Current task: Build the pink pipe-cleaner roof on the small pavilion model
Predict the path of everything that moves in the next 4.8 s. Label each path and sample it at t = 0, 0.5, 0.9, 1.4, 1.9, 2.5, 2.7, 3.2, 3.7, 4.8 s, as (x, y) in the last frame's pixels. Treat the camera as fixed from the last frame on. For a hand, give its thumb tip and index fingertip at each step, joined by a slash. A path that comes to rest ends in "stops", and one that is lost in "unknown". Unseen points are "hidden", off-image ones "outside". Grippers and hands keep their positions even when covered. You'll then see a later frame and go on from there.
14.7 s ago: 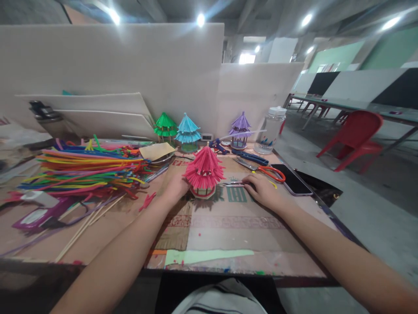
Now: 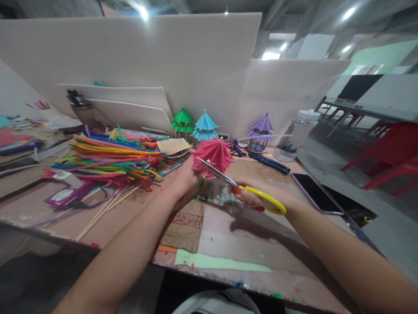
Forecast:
right hand: (236, 192)/(232, 195) (230, 202)/(234, 201) (234, 207)/(230, 201) (241, 191)/(238, 193) stops

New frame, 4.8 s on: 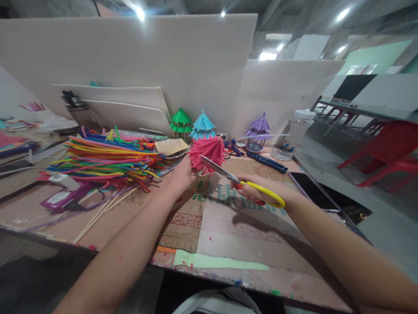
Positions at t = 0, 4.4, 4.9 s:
pink-roofed pavilion model: (206, 156) (207, 166) (211, 165)
yellow and red handled scissors: (241, 182) (255, 171) (256, 172)
left hand: (196, 172)/(202, 157) (202, 177)/(207, 169) (203, 180)/(207, 170)
right hand: (239, 188)/(235, 191) (250, 174)/(250, 167) (254, 175)/(256, 166)

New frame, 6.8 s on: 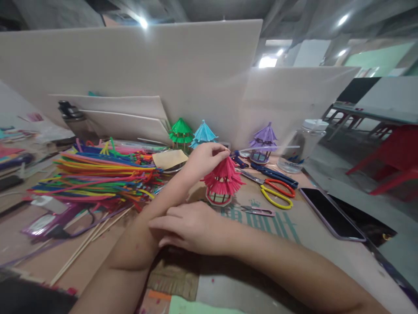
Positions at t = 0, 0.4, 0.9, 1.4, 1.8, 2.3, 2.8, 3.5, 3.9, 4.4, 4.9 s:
pink-roofed pavilion model: (222, 181) (220, 181) (226, 186) (230, 187) (232, 188) (234, 192) (236, 188) (237, 190) (240, 188) (235, 183) (239, 179)
left hand: (228, 153)/(229, 157) (228, 153)/(230, 157) (232, 156)/(233, 159) (235, 158)/(234, 162) (239, 160)/(235, 163) (247, 165)/(242, 168) (243, 161)/(242, 166) (250, 169)/(251, 172) (242, 162)/(243, 168) (234, 152)/(232, 157) (231, 144)/(231, 149)
right hand: (158, 245)/(151, 230) (135, 254)/(141, 254) (255, 212)/(255, 220) (272, 181)/(268, 189) (270, 180)/(269, 187) (243, 184)/(248, 189) (271, 165)/(277, 181) (248, 187)/(250, 191) (259, 175)/(263, 182) (261, 207)/(257, 198) (262, 180)/(256, 180)

